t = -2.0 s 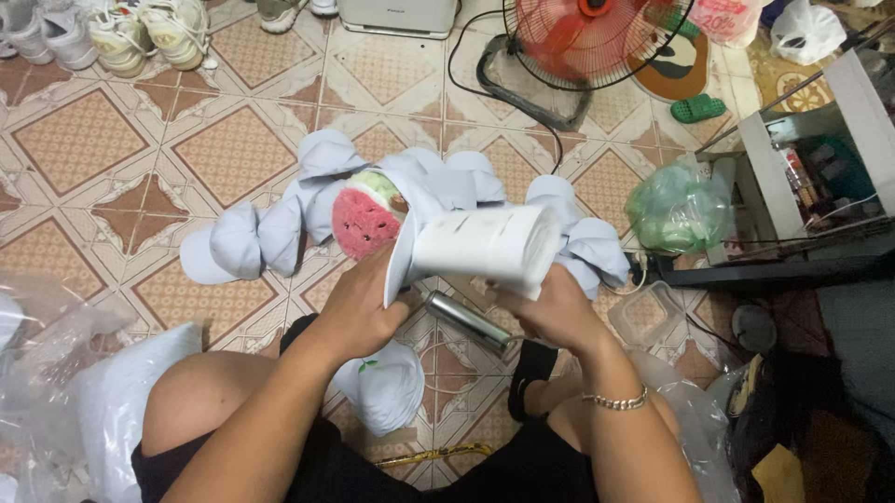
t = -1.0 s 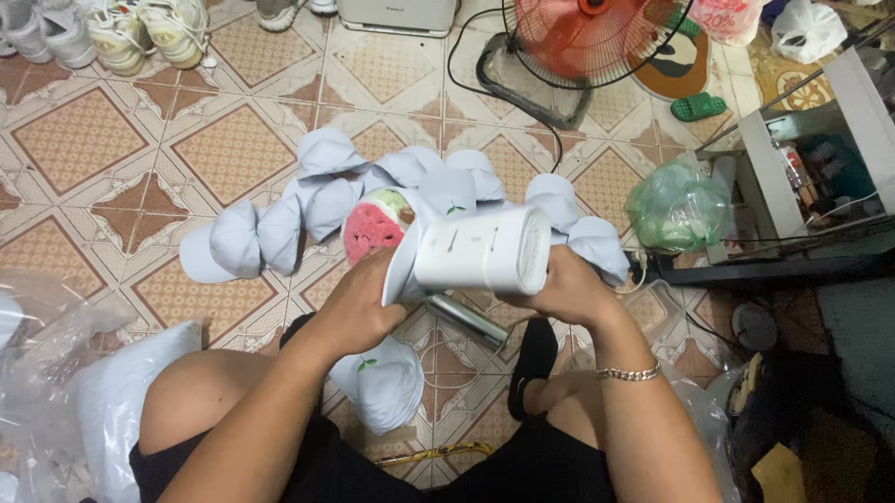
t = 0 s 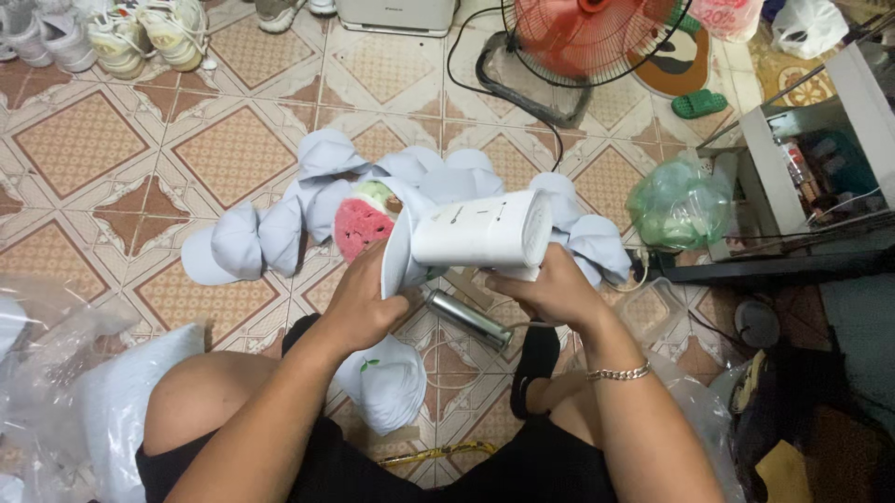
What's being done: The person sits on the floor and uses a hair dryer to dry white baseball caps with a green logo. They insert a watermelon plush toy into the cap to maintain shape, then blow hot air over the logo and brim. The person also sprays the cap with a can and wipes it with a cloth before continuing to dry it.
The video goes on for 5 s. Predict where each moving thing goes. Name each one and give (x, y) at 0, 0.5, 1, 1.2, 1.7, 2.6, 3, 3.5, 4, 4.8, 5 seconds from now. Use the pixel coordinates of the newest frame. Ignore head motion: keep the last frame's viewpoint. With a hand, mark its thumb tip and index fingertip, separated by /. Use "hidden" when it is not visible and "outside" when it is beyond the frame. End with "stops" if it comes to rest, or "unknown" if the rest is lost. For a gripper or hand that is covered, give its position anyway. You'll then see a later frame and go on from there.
white hair dryer / steamer: (485, 233) (509, 197) (511, 198) (505, 195) (503, 198) (494, 206) (497, 203) (569, 187) (552, 195) (540, 208) (545, 205)
white cap with green sprout logo: (401, 231) (403, 229) (399, 229) (399, 227) (393, 227) (387, 224) (403, 226) (451, 231) (454, 250) (492, 274) (485, 252)
watermelon plush toy: (365, 221) (358, 213) (352, 206) (349, 207) (346, 207) (347, 210) (350, 214) (409, 199) (410, 209) (419, 221) (414, 219)
left hand: (403, 301)/(418, 244) (393, 288)/(395, 258) (378, 298)/(384, 278) (389, 303)/(380, 288) (378, 297)/(386, 271) (388, 292)/(389, 266) (398, 299)/(404, 241) (412, 324)/(425, 250) (385, 246)/(432, 242) (471, 282)/(462, 251) (457, 272)/(437, 226)
right hand: (497, 276)/(500, 256) (495, 256)/(502, 251) (498, 245)/(499, 250) (499, 244)/(496, 251) (492, 256)/(499, 258) (482, 262)/(489, 253) (478, 261)/(487, 251) (521, 231)/(524, 227) (512, 239)/(513, 241) (515, 250)/(497, 235) (512, 249)/(491, 239)

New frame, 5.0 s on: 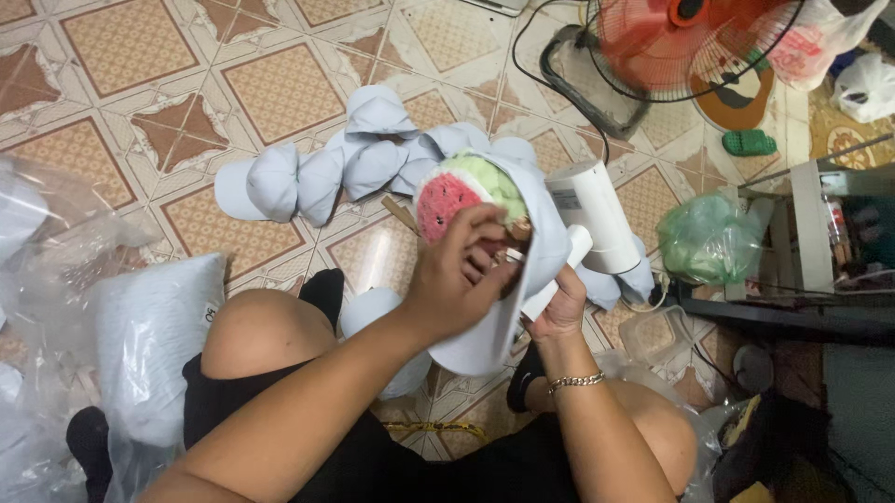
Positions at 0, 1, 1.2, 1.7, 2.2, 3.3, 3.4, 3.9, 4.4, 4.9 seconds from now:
white hair dryer / steamer: (594, 218) (636, 218) (651, 226) (550, 233) (526, 247) (566, 225) (573, 221) (561, 219) (580, 202) (553, 234)
white cap with green sprout logo: (531, 251) (505, 250) (490, 224) (441, 185) (440, 178) (452, 190) (454, 187) (447, 189) (456, 190) (448, 188)
watermelon plush toy: (467, 203) hidden hidden (391, 181) (395, 178) (401, 171) (407, 168) (402, 166) stops
left hand: (512, 266)/(502, 216) (470, 232)/(488, 232) (447, 213)/(461, 215) (443, 213)/(443, 225) (440, 214)/(442, 222) (442, 211)/(440, 224) (439, 211)/(442, 222) (437, 212)/(435, 224) stops
right hand: (551, 254)/(531, 239) (586, 249)/(581, 240) (595, 252)/(587, 257) (515, 274)/(520, 275) (511, 277)/(518, 266) (534, 272)/(542, 267) (543, 268)/(550, 261) (547, 263)/(555, 251) (554, 259)/(562, 254) (540, 278)/(553, 257)

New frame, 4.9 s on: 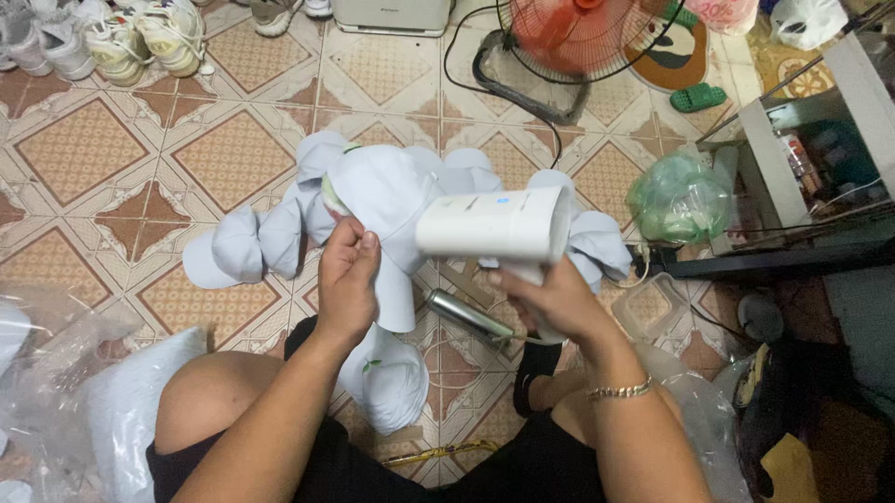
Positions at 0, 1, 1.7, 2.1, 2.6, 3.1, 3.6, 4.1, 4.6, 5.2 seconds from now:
white hair dryer / steamer: (498, 228) (491, 224) (608, 167) (656, 158) (547, 189) (566, 192) (480, 235) (486, 232) (465, 241) (465, 243)
white cap with green sprout logo: (383, 210) (376, 209) (415, 254) (425, 246) (440, 226) (399, 223) (373, 217) (365, 208) (357, 195) (355, 194)
left hand: (376, 232)/(378, 245) (362, 223)/(367, 235) (384, 232)/(391, 229) (405, 262)/(401, 221) (341, 247)/(404, 208) (356, 240)/(378, 220) (362, 262)/(371, 239) (365, 265)/(362, 239) (365, 266)/(361, 242) (359, 261)/(356, 234)
right hand: (494, 273)/(506, 250) (486, 264)/(499, 256) (560, 206)/(583, 197) (591, 183)/(598, 192) (499, 228)/(501, 215) (516, 236)/(529, 225) (465, 272)/(469, 259) (452, 272)/(460, 278) (438, 277)/(445, 288) (443, 277)/(448, 281)

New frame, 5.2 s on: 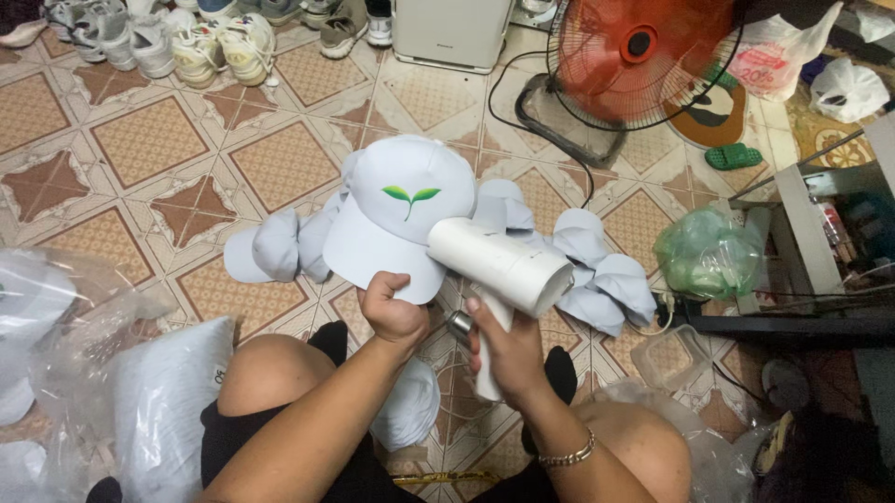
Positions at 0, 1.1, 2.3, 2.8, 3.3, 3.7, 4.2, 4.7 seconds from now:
white hair dryer / steamer: (499, 268) (516, 255) (504, 261) (607, 216) (607, 221) (598, 227) (617, 230) (537, 279)
white cap with green sprout logo: (400, 212) (400, 214) (399, 215) (478, 259) (482, 249) (483, 247) (476, 237) (442, 224)
left hand: (396, 275)/(396, 249) (395, 278)/(394, 250) (389, 272)/(396, 243) (437, 302)/(463, 295) (488, 319)/(489, 286) (453, 286)/(469, 263) (429, 256)/(467, 251) (424, 253)/(449, 242)
right hand: (475, 298)/(479, 303) (479, 295)/(483, 299) (477, 296)/(484, 300) (564, 249)/(580, 228) (562, 247)/(568, 230) (559, 250)/(570, 237) (582, 259)/(598, 244) (533, 312)/(536, 277)

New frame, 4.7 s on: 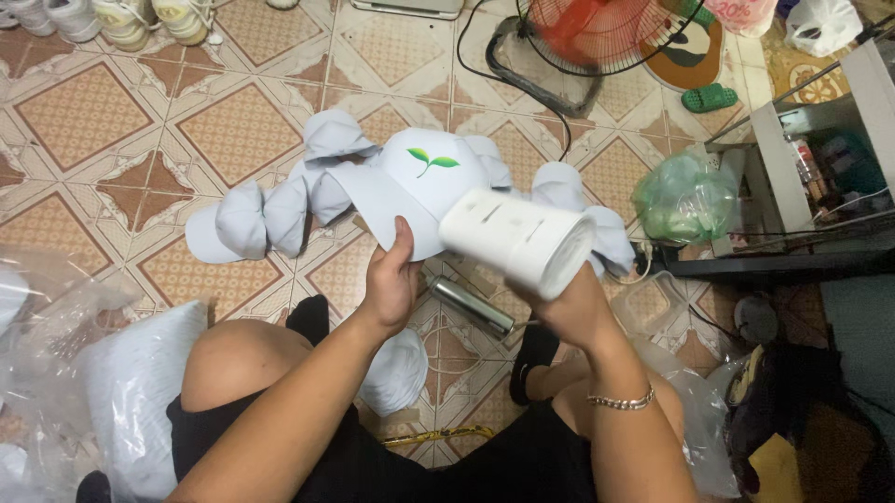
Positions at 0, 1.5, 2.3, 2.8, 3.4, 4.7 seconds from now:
white hair dryer / steamer: (517, 240) (581, 196) (567, 205) (573, 210) (544, 225) (612, 177)
white cap with green sprout logo: (414, 187) (429, 190) (422, 192) (427, 197) (417, 196) (470, 212)
left hand: (396, 220)/(423, 206) (391, 226)/(424, 212) (399, 236)/(423, 218) (409, 256)/(429, 242) (409, 249)/(426, 230) (442, 297)/(455, 273)
right hand: (515, 276)/(517, 238) (549, 253)/(559, 245) (550, 263)/(559, 244) (559, 258)/(569, 228) (539, 275)/(548, 239) (578, 211)/(554, 206)

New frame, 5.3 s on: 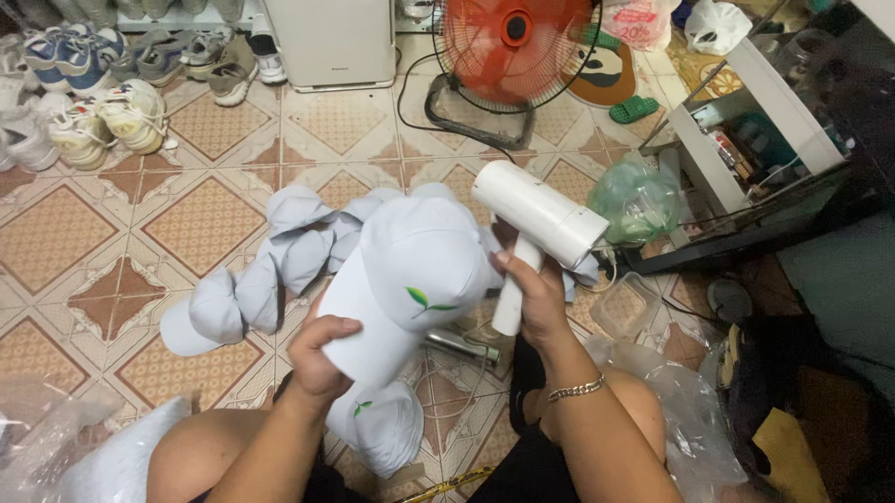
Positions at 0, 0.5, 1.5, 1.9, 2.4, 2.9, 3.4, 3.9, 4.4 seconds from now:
white hair dryer / steamer: (537, 217) (441, 263) (472, 231) (446, 261) (461, 241) (431, 269) (542, 210) (499, 230) (491, 235)
white cap with green sprout logo: (415, 277) (355, 255) (370, 252) (359, 248) (363, 256) (346, 255) (395, 279) (381, 249) (347, 239)
watermelon plush toy: hidden (313, 240) (320, 232) (317, 236) (311, 242) (304, 246) (369, 279) (430, 311) (399, 287)
left hand: (345, 326)/(368, 277) (355, 313)/(340, 257) (353, 319)/(345, 257) (353, 319)/(345, 258) (355, 319)/(337, 257) (352, 319)/(337, 256) (297, 290)/(351, 260) (334, 268)/(360, 250) (276, 265)/(317, 242)
right hand: (505, 257)/(504, 251) (432, 309)/(444, 287) (456, 288)/(468, 276) (446, 300)/(455, 274) (447, 302)/(457, 285) (435, 310)/(441, 292) (510, 247)/(494, 246) (454, 263)/(455, 262) (474, 275)/(480, 272)

